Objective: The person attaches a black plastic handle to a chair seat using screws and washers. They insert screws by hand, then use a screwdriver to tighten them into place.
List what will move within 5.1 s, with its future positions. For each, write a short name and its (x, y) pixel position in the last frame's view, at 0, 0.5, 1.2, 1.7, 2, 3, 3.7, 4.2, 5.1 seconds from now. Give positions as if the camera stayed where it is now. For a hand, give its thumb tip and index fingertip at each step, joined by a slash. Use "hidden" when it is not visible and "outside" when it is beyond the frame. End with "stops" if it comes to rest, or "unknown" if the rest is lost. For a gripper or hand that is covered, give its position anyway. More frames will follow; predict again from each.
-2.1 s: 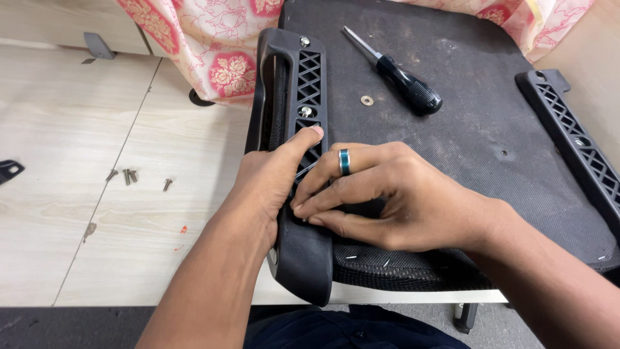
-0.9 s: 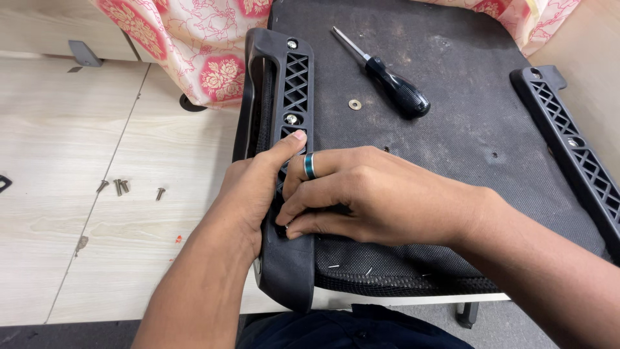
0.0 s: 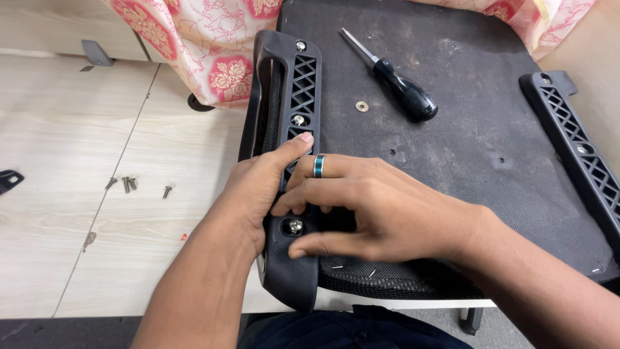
right hand: (299, 257)/(285, 218) (297, 248)/(282, 216) (302, 242)/(293, 224) (304, 240)/(290, 225) (300, 244)/(289, 223) (301, 244)/(298, 221) (304, 247)/(285, 229) (296, 249)/(291, 224) (302, 240)/(285, 228)

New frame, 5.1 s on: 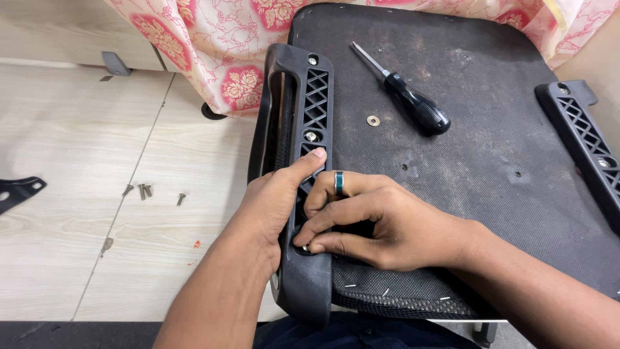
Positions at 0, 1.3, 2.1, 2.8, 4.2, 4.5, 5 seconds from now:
right hand: (314, 256)/(297, 243) (321, 252)/(304, 246) (309, 259)/(311, 240) (312, 254)/(295, 246) (306, 258)/(311, 244) (299, 258)/(328, 251) (313, 258)/(300, 246)

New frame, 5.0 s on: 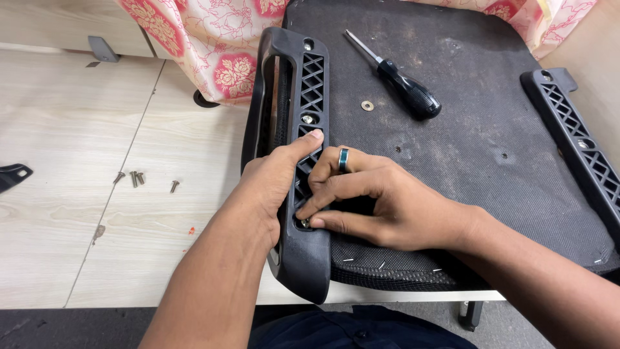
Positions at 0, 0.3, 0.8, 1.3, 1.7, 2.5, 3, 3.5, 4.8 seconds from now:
left hand: (318, 128)/(315, 160) (316, 129)/(315, 158) (319, 130)/(310, 164) (315, 132)/(312, 161) (317, 128)/(310, 160) (319, 136)/(299, 165) (317, 135)/(310, 169) (316, 134)/(312, 168) (317, 134)/(310, 163)

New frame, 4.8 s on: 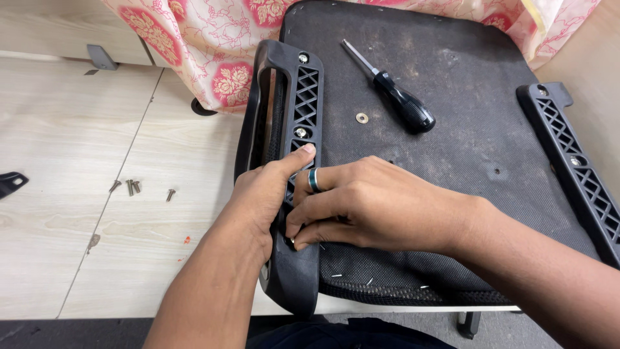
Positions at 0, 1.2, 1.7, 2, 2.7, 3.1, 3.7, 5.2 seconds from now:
black-handled screwdriver: (393, 92) (393, 92) (393, 92) (393, 92) (378, 97) (375, 99) (371, 104) (324, 0)
black plastic lattice armrest handle: (293, 179) (289, 175) (285, 165) (287, 167) (270, 162) (279, 175) (281, 174) (290, 169)
left hand: (310, 145)/(304, 172) (306, 146)/(305, 179) (301, 137)/(304, 168) (308, 135)/(311, 175) (262, 75)/(299, 127) (259, 64)/(293, 105) (306, 95)/(309, 125) (318, 87)/(298, 123)
right hand: (302, 252)/(294, 230) (298, 244)/(290, 229) (311, 200)/(298, 191) (398, 112)/(359, 112) (424, 126)/(372, 130) (415, 134)/(375, 138) (395, 139)/(363, 126) (318, 12)/outside

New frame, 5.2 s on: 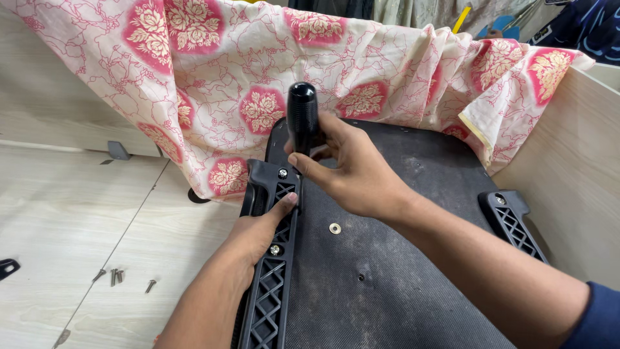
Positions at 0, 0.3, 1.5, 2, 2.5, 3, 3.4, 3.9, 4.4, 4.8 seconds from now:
black-handled screwdriver: (302, 136) (294, 139) (314, 93) (307, 91) (304, 94) (319, 98) (316, 96) (312, 95) (318, 95) (309, 95)
left hand: (298, 198)/(283, 220) (294, 198)/(283, 215) (294, 197)/(279, 228) (294, 197)/(276, 230) (294, 197)/(281, 225) (295, 197)/(275, 226) stops
right hand: (290, 160)/(286, 129) (285, 166)/(281, 157) (295, 108)/(304, 98) (301, 111)/(301, 99) (287, 116)/(295, 106) (306, 115)/(310, 107) (306, 110)/(305, 104) (305, 112)/(299, 90) (303, 109)/(306, 95) (294, 120)/(292, 98)

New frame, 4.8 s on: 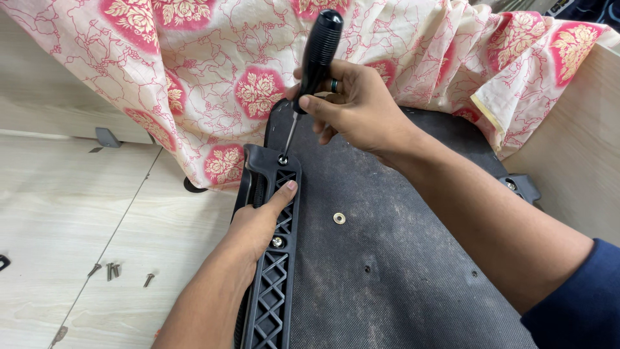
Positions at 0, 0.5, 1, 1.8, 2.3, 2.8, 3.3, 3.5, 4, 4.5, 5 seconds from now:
black-handled screwdriver: (312, 74) (323, 78) (322, 78) (320, 73) (319, 73) (320, 75) (325, 81) (322, 80) (325, 82) (317, 78) (318, 79)
left hand: (295, 185)/(272, 214) (296, 184)/(270, 213) (293, 183)/(271, 213) (294, 183)/(271, 214) (295, 183)/(269, 216) (294, 183)/(267, 209) (294, 182)/(267, 211) (294, 183)/(266, 213) (298, 183)/(266, 213) (294, 183)/(272, 214) (288, 180)/(295, 211)
right hand: (297, 101)/(293, 77) (298, 102)/(305, 88) (310, 97)/(304, 81) (309, 98)/(302, 89) (302, 102)/(304, 90) (308, 102)/(306, 93) (312, 101)/(311, 88) (305, 105)/(308, 99) (300, 102)/(299, 96) (300, 106)/(302, 87) (304, 103)/(302, 88)

